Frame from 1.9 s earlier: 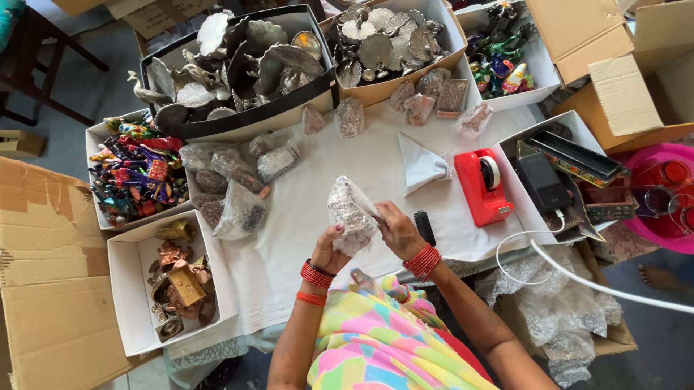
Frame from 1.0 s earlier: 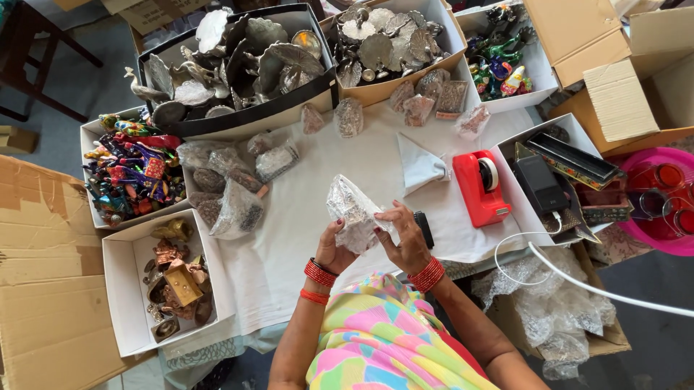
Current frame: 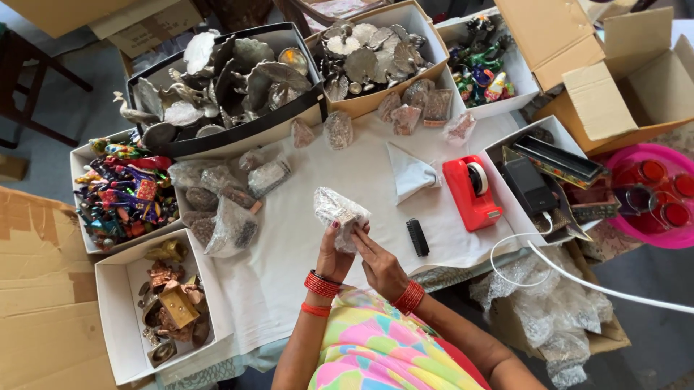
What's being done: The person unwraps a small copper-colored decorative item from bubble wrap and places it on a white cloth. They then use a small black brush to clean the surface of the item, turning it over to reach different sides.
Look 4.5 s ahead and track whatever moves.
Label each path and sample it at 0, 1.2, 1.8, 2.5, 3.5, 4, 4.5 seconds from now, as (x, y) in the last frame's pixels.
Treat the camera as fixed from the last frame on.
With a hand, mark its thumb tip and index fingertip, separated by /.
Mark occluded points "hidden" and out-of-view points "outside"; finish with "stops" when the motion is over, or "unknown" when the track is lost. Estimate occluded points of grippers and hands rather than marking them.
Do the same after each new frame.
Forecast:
bubble-wrapped ornament: (340, 214) (344, 228) (346, 225) (330, 226) (328, 236) (324, 226) (340, 214)
left hand: (334, 223)/(354, 214) (352, 249)/(350, 228) (354, 256)/(342, 224) (333, 241)/(322, 214) (309, 227)/(336, 213) (337, 227)/(340, 213) (358, 222)/(358, 211)
right hand: (363, 254)/(355, 232) (359, 236)/(360, 230) (360, 241)/(367, 231) (345, 239)/(345, 222) (357, 236)/(345, 234) (351, 234)/(342, 224) (353, 226)/(366, 222)

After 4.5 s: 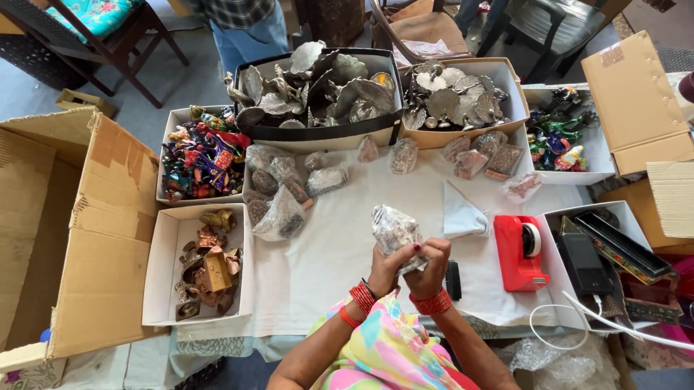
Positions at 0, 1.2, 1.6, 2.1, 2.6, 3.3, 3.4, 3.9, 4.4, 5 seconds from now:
bubble-wrapped ornament: (397, 235) (389, 230) (384, 232) (384, 234) (384, 236) (396, 238) (399, 240) (402, 241) (398, 256) (379, 260)
left hand: (412, 248)/(414, 238) (396, 235)/(407, 236) (383, 228)/(390, 226) (380, 230)/(394, 229) (389, 234)/(401, 233) (413, 262)/(397, 230) (415, 266)/(401, 231) (419, 268)/(402, 237) (415, 280)/(397, 250) (388, 274)/(379, 261)
right hand: (406, 250)/(421, 250) (404, 245)/(409, 233) (405, 247)/(410, 236) (402, 250)/(397, 244) (402, 241)/(412, 232) (401, 256)/(423, 227) (404, 257)/(427, 230) (410, 260)/(433, 234) (400, 272)/(402, 255) (388, 280)/(389, 264)

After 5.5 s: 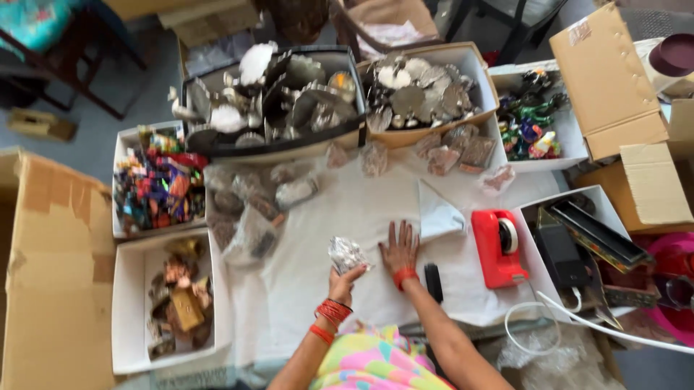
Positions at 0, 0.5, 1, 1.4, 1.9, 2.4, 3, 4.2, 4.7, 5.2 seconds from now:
bubble-wrapped ornament: (348, 256) (405, 179) (417, 159) (417, 158) (416, 156) (405, 148) stops
small copper figurine: (178, 270) (178, 270) (178, 270) (178, 270) (178, 270) (178, 270) (178, 270) (178, 270) (170, 250) (171, 248)
left hand: (362, 269)/(350, 256) (418, 191)/(401, 173) (422, 169)/(410, 150) (424, 167)/(410, 147) (422, 163)/(407, 146) (407, 219)/(408, 199) (330, 310)/(331, 294) (164, 243)/(157, 241) (178, 252)/(154, 251) (170, 240)/(165, 248)
right hand: (380, 243)/(393, 220) (392, 235)/(404, 214) (400, 231)/(412, 211) (399, 232)/(411, 212) (400, 228)/(411, 209) (398, 231)/(407, 213) (383, 238)/(394, 217) (368, 291)/(372, 267) stops

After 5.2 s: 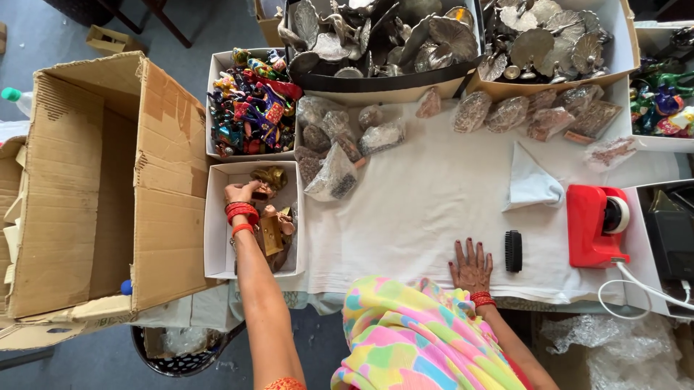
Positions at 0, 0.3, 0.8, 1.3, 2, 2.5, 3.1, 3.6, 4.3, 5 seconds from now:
small copper figurine: (261, 190) (276, 173) (434, 216) (434, 217) (447, 226) (452, 225) (447, 224) (444, 221) (453, 221) (455, 217)
small black brush: (513, 251) (513, 251) (513, 251) (513, 251) (504, 251) (462, 226) (451, 214) (444, 209) (443, 227) (447, 219)
left hand: (259, 182)/(252, 188) (262, 174)/(265, 173) (424, 215)/(423, 207) (435, 223)/(424, 210) (446, 241)/(431, 215) (443, 240)/(438, 213) (444, 236)/(430, 208) (443, 235)/(427, 209) (443, 231)/(430, 211) (447, 236)/(431, 212)
right hand: (450, 263)/(457, 240) (451, 262)/(458, 240) (476, 248)/(486, 224) (506, 200)/(527, 177) (507, 260)/(520, 244) (472, 242)/(473, 220) (464, 232)/(459, 210) (454, 226)/(449, 204) (462, 248)/(454, 227) (461, 239)/(452, 216)

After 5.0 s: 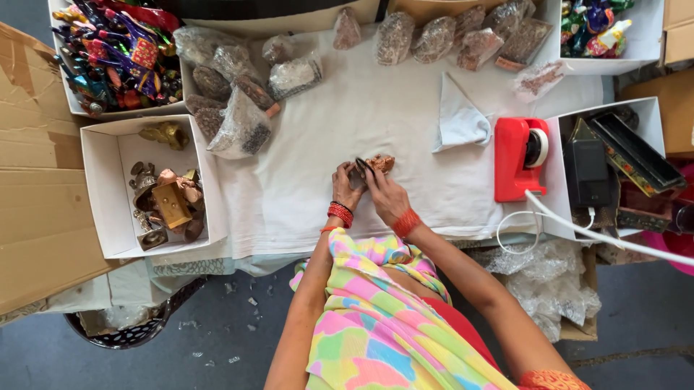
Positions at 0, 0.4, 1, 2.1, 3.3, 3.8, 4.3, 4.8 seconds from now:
small black brush: (365, 171) (368, 173) (373, 179) (360, 152) (396, 157) (409, 152) stops
left hand: (370, 186)/(352, 162) (367, 185)/(349, 162) (367, 185)/(351, 162) (361, 186)/(348, 160) (411, 256)/(397, 246) (396, 273)/(398, 273) (379, 267)/(390, 264) (405, 274)/(406, 269)
right hand: (380, 191)/(369, 168) (383, 199)/(372, 174) (386, 200)/(375, 176) (371, 172)/(364, 147) (396, 173)/(404, 147) (400, 202)/(397, 182) (419, 276)/(415, 265) (421, 277)/(416, 278)

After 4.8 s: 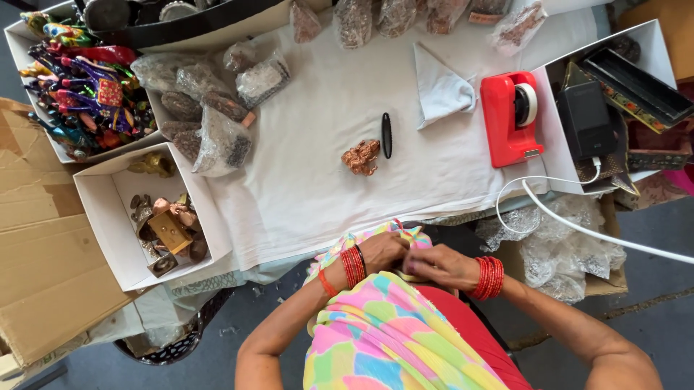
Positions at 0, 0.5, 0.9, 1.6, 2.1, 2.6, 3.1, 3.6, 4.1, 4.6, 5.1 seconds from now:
small black brush: (387, 135) (387, 135) (387, 135) (387, 135) (387, 135) (378, 130) (394, 142) (389, 151) (376, 151) (378, 152) (382, 147)
left hand: (400, 265)/(401, 260) (392, 257)/(393, 254) (399, 251)/(421, 222) (411, 253)/(433, 213) (408, 254)/(430, 220) (353, 168)/(339, 141) (363, 174)/(348, 144) (366, 176)/(353, 142) (388, 250)/(401, 235) (411, 261)/(421, 254) (390, 271)/(402, 231)
right hand: (414, 269)/(411, 269) (413, 254)/(409, 247) (415, 266)/(409, 261) (414, 240)/(406, 217) (430, 248)/(425, 242) (377, 138)/(385, 119) (402, 155)/(400, 134) (389, 162)/(390, 147) (376, 163)/(375, 138) (375, 161)/(376, 139) (376, 153)/(387, 131)

